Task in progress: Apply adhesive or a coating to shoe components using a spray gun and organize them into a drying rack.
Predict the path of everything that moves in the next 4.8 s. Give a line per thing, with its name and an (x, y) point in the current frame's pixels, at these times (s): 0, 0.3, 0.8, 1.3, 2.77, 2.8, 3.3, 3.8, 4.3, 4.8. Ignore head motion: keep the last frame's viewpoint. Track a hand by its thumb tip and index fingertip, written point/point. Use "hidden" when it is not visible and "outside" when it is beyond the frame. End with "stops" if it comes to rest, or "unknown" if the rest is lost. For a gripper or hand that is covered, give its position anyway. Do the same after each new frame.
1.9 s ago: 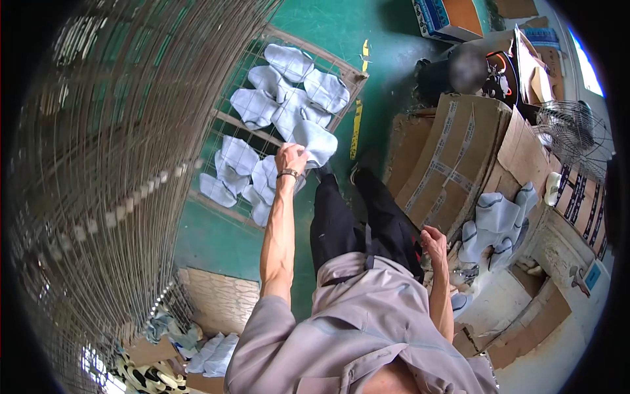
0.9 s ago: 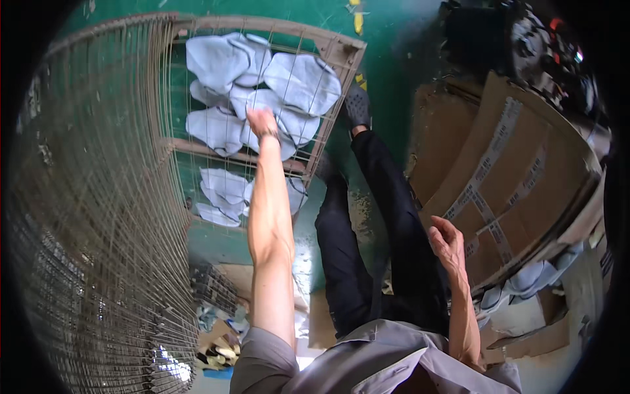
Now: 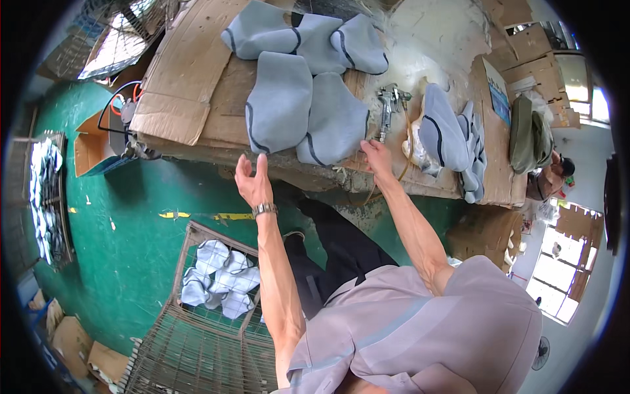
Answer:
gray fabric shoe upper: (279, 101) (283, 99) (234, 234) (220, 329) (238, 310) stops
gray fabric shoe upper: (335, 118) (336, 115) (270, 253) (212, 326) (223, 294) stops
bunch of gray shoe uppers: (290, 37) (290, 37) (290, 37) (290, 37) (290, 37) (290, 37) (290, 37) (290, 37) (285, 42) (228, 64)
gray fabric shoe upper: (361, 44) (361, 44) (361, 44) (361, 44) (361, 44) (361, 44) (361, 44) (361, 44) (362, 41) (346, 21)
left hand: (260, 156)/(245, 152) (274, 151)/(264, 153) (258, 262)/(247, 262) (240, 334)/(242, 335) (269, 307)/(270, 304) (269, 306)/(269, 303) (255, 292)/(252, 287) (240, 199)/(235, 190) (287, 48)/(279, 57) (219, 95)/(192, 99)
right hand: (364, 142)/(363, 144) (360, 141)/(361, 147) (322, 209)/(326, 205) (216, 308)/(218, 298) (247, 234)/(244, 225) (247, 235)/(245, 226) (274, 256)/(270, 247) (354, 109)/(349, 115) (376, 63)/(377, 66) (386, 26)/(385, 19)

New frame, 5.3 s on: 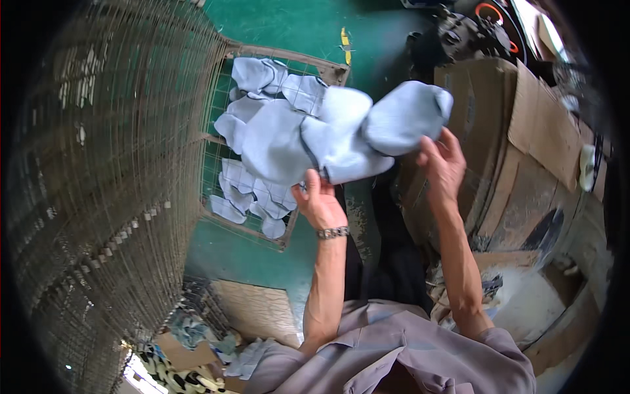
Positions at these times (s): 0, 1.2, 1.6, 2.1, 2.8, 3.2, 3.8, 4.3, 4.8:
bunch of gray shoe uppers: (310, 140) (281, 148) stops
gray fabric shoe upper: (407, 118) (298, 105) stops
bunch of gray shoe uppers: hidden hidden hidden hidden hidden (429, 342) (429, 342) (426, 344) (431, 381)
gray fabric shoe upper: hidden hidden hidden hidden hidden (408, 349) (408, 349) (410, 349) (415, 375)
left hand: (310, 172)/(299, 172) (290, 158)/(292, 152) (305, 165)/(305, 166) (304, 199)/(300, 195) (342, 280)/(354, 237) (395, 373)/(435, 354) (426, 369)/(425, 362) (417, 346)/(417, 336) (418, 385)/(425, 378)
right hand: (426, 137)/(433, 124) (284, 161)/(282, 156) (290, 158)/(292, 151) (324, 180)/(324, 176) (356, 256)/(356, 247) (397, 302)/(397, 291) (345, 335)/(345, 333) (396, 354)/(395, 344) (406, 378)/(407, 374)

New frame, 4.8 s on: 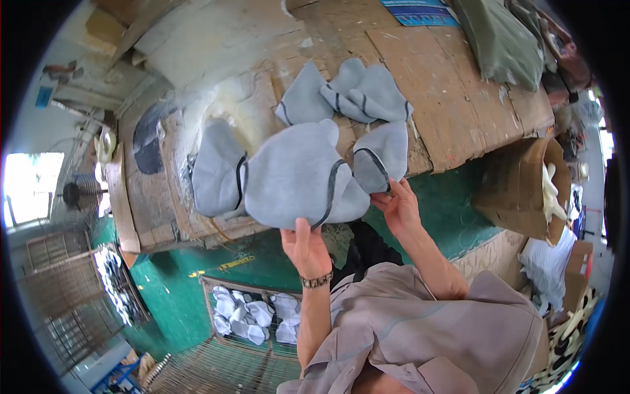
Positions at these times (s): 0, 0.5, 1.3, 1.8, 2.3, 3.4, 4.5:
bunch of gray shoe uppers: (300, 177) (233, 328) (295, 372) (318, 323) stops
gray fabric shoe upper: (381, 156) (228, 252) (251, 355) (292, 309) (289, 314) stops
left hand: (298, 221)/(289, 206) (241, 343)/(237, 329) (305, 378)/(305, 372) (325, 319)/(328, 311) (326, 317)/(326, 307) (312, 347)/(314, 344) (301, 116)/(289, 118)
right hand: (392, 179)/(389, 175) (265, 276)/(262, 251) (247, 356)/(244, 347) (290, 305)/(283, 299) (322, 321)/(321, 320) (299, 287)/(301, 278) (375, 105)/(377, 112)

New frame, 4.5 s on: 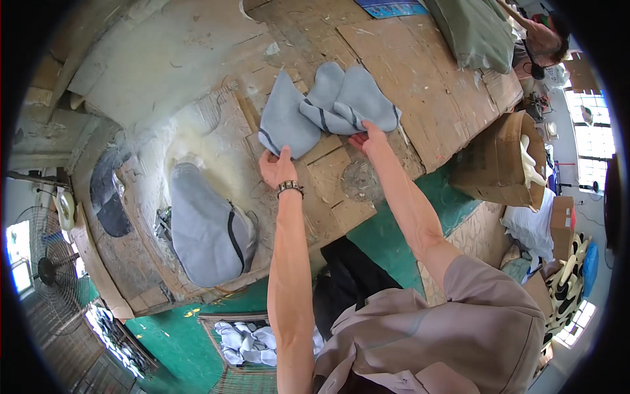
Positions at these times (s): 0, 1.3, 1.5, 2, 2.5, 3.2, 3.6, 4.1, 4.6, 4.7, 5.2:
gray fabric shoe upper: (287, 120) (306, 385) (316, 388) (326, 350) (328, 347) (327, 350) (327, 350) (327, 350) (327, 350) (327, 350) hidden
bunch of gray shoe uppers: (351, 100) (264, 375) (281, 384) (302, 355) stops
left hand: (287, 144)/(270, 147) (313, 382)/(315, 380) (325, 385)/(330, 384) (333, 346)/(342, 344) (336, 340)/(343, 336) (356, 333)/(363, 330) (304, 320)/(307, 316) outside (320, 356)/(320, 354) (318, 353)/(321, 350) (275, 358)/(276, 355)
right hand: (364, 116)/(364, 122) (263, 381)/(262, 373) (280, 390)/(278, 382) (303, 351)/(300, 341) (311, 346)/(310, 344) (321, 351)/(322, 346) (268, 304)/(265, 299) (278, 317)/(280, 304) (307, 293)/(309, 289) (296, 295)/(297, 291) (254, 296)/(256, 291)

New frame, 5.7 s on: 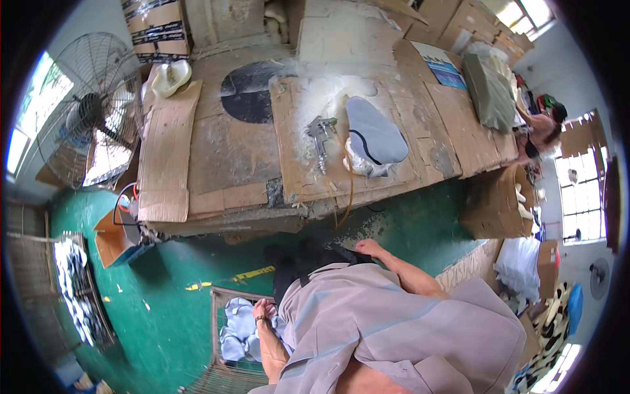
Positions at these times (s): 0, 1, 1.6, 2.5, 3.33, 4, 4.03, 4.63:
metal spray gun: (320, 138) (322, 137) (322, 133) (322, 125) (403, 183) (463, 187) (467, 189) (506, 220)
left hand: (263, 297)/(264, 297) (307, 324)/(309, 324) (277, 194)/(276, 197) (304, 186)/(296, 178) (265, 259)/(265, 254) (320, 310)/(323, 312) (315, 307)/(319, 309) (303, 275)/(298, 270)
right hand: (356, 247)/(356, 247) (320, 155)/(328, 144) (321, 150)/(324, 153) (325, 155)/(329, 157) (400, 202)/(400, 206) (462, 199)/(457, 186) (467, 201)/(462, 187) (499, 232)/(501, 207)

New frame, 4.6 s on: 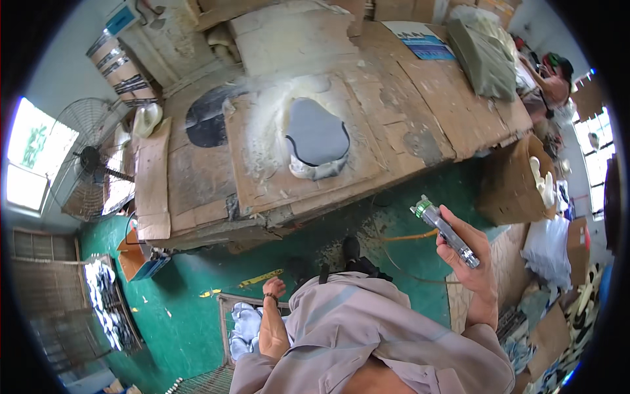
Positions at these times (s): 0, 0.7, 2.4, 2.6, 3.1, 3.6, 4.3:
metal spray gun: (445, 230) (446, 254) (301, 315) (302, 324) (312, 353) (369, 341) (488, 251)
left hand: (280, 281)/(277, 276) (279, 286)/(278, 282) (259, 286)/(260, 283) (258, 289)/(258, 286) (256, 291)/(256, 287) (259, 291)/(259, 288) (297, 302)/(295, 299)
right hand: (440, 246)/(445, 208) (448, 272)/(444, 227) (318, 332)/(289, 280) (317, 343)/(290, 289) (313, 360)/(316, 327) (360, 355)/(371, 320) (487, 273)/(483, 234)

